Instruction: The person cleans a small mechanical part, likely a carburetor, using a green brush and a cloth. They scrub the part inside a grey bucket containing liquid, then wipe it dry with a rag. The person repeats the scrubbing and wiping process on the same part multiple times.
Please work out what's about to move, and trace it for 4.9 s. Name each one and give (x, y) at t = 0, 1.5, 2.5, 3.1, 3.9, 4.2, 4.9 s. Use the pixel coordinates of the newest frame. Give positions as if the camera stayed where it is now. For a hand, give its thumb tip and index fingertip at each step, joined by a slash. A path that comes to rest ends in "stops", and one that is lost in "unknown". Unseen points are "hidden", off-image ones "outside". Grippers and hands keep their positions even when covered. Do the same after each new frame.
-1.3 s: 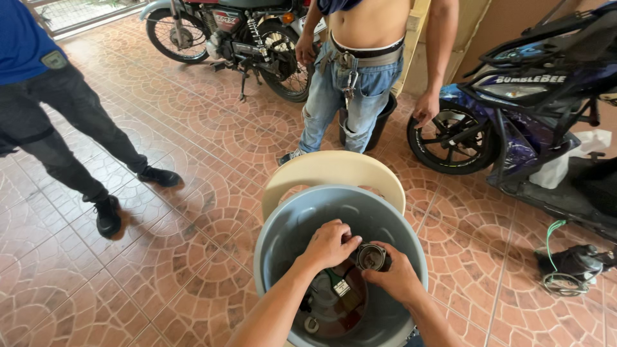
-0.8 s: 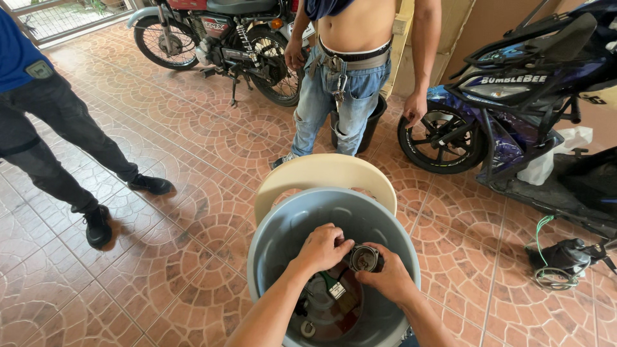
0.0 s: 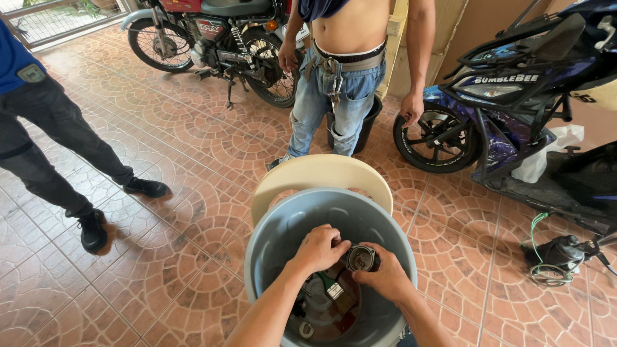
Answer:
metal carburetor bowl with black hose: (361, 259) (355, 257) (362, 247) (350, 249) (350, 250) (343, 253) hidden
green-handled brush: (334, 289) (334, 289) (334, 289) (328, 276) (323, 265) (315, 264) (297, 263)
left hand: (348, 243)/(335, 247) (342, 233)/(331, 236) (340, 223)/(336, 220) (325, 236)/(325, 229) (295, 250)/(298, 244) (301, 257)/(306, 251) (289, 263)/(297, 251)
right hand: (355, 276)/(357, 248) (350, 275)/(352, 246) (355, 265)/(362, 231) (351, 264)/(350, 230) (350, 265)/(348, 237) (350, 272)/(350, 246) (346, 276)/(345, 250)

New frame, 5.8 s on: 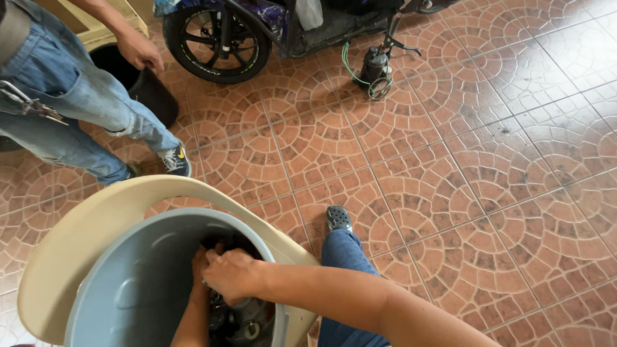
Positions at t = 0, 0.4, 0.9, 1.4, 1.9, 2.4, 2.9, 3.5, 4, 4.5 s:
metal carburetor bowl with black hose: hidden (232, 254) (228, 252) (222, 252) (223, 258) (221, 258) (219, 249) (215, 250) (215, 244) (217, 273)
green-handled brush: (188, 278) (171, 278) (201, 290) (200, 294) (172, 302) (176, 315) (163, 320) (186, 317) (163, 337) (162, 333)
left hand: (224, 250)/(220, 241) (179, 272)/(171, 270) (200, 316)/(191, 306) (185, 313)/(183, 305) (158, 326)/(157, 317) (160, 336)/(157, 326) (140, 346)/(137, 339) (175, 346)/(170, 337) outside outside
right hand: (234, 292)/(220, 276) (241, 270)/(220, 251) (238, 267)/(219, 243) (235, 265)/(214, 241) (237, 275)/(219, 247) (231, 280)/(229, 250) (216, 272)/(229, 234) (196, 255)/(231, 241) (206, 259)/(223, 226) (233, 289)/(204, 263)

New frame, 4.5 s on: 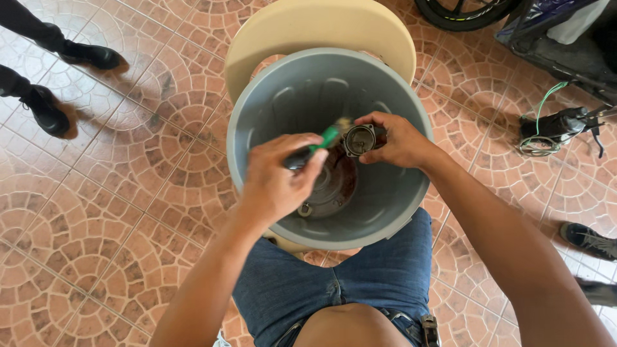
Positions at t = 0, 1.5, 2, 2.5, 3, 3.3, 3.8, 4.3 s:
metal carburetor bowl with black hose: (360, 140) (374, 145) (361, 134) (361, 139) (379, 152) (378, 153) (367, 141) (366, 132)
green-handled brush: (326, 138) (279, 142) (334, 139) (306, 137) (277, 144) stops
left hand: (322, 155)/(320, 145) (277, 148)/(271, 140) (332, 148)/(327, 138) (310, 145)/(307, 136) (276, 156)/(270, 148) stops
right hand: (362, 160)/(356, 124) (375, 169)/(376, 124) (357, 156)/(360, 120) (360, 158)/(363, 123) (375, 183)/(391, 130) (373, 186)/(388, 132) (373, 137)/(375, 130) (373, 107)/(367, 140)

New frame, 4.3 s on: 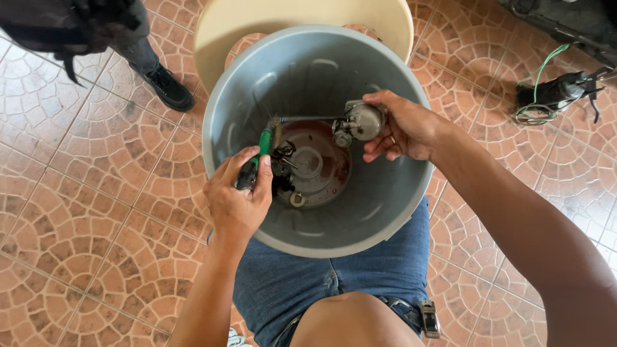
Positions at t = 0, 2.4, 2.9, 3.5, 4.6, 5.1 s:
metal carburetor bowl with black hose: (363, 121) hidden hidden (382, 57) (546, 38) (554, 27)
green-handled brush: (264, 144) hidden hidden hidden (411, 145) (411, 145)
grey rag: (237, 339) outside outside (192, 315) outside (570, 64)
red-handled adjustable wrench: hidden outside outside (218, 286) hidden hidden
left hand: (265, 157)/(256, 149) outside outside outside/(178, 342) outside (596, 38)/outside

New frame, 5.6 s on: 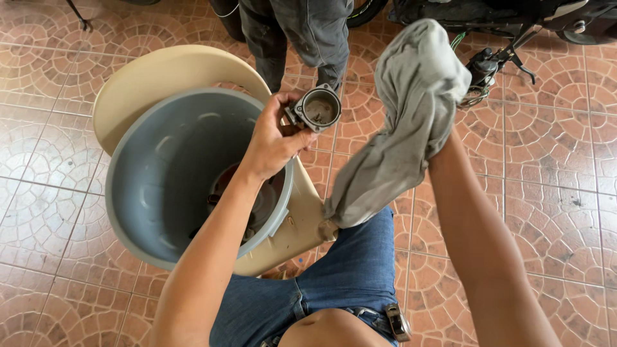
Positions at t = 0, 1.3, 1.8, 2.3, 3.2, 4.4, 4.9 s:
metal carburetor bowl with black hose: (318, 108) (256, 148) (243, 149) (244, 141) (226, 123) hidden (224, 132)
grey rag: (409, 111) (299, 136) (283, 138) (285, 142) (286, 146) (277, 151) (334, 140)
left hand: (317, 132)/(304, 102) (259, 163)/(250, 129) (248, 162)/(237, 132) (232, 152)/(234, 120) (197, 114)/(225, 106) (236, 109)/(239, 113) (209, 107)/(229, 104)
right hand: (406, 57)/(393, 44) (272, 138)/(267, 118) (269, 137)/(267, 122) (278, 141)/(274, 115) (279, 138)/(275, 123) (258, 173)/(249, 156) (345, 128)/(338, 116)

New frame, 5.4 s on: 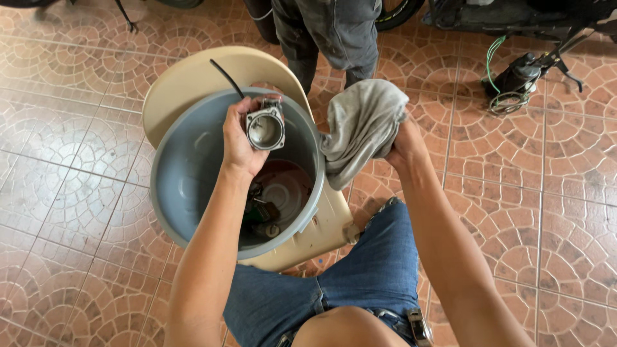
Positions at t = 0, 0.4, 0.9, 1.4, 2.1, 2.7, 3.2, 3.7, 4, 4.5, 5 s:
metal carburetor bowl with black hose: (265, 128) (261, 130) (262, 142) (283, 140) (301, 134) (295, 132) (290, 150) (281, 159) (299, 159) (288, 151) (298, 159)
grey rag: (363, 125) (381, 143) (471, 169) (442, 171) (327, 179) (322, 168) (333, 149) (331, 153) (344, 161) (322, 157) (351, 169)
left hand: (244, 98)/(274, 99) (241, 103)/(267, 101) (245, 116)/(265, 116) (257, 105)/(293, 114) (279, 114)/(307, 122) (270, 117)/(297, 120) (276, 124)/(299, 124) (278, 126)/(301, 132) (291, 128)/(308, 137) (285, 128)/(300, 132) (291, 126)/(313, 136)
right hand: (392, 105)/(377, 98) (399, 122)/(398, 126) (473, 180)/(477, 173) (443, 176)/(439, 159) (306, 201)/(297, 189) (301, 195)/(297, 183) (316, 151)/(314, 140) (313, 161)/(312, 144) (326, 166)/(320, 150) (355, 166)/(355, 152) (323, 169)/(313, 158)

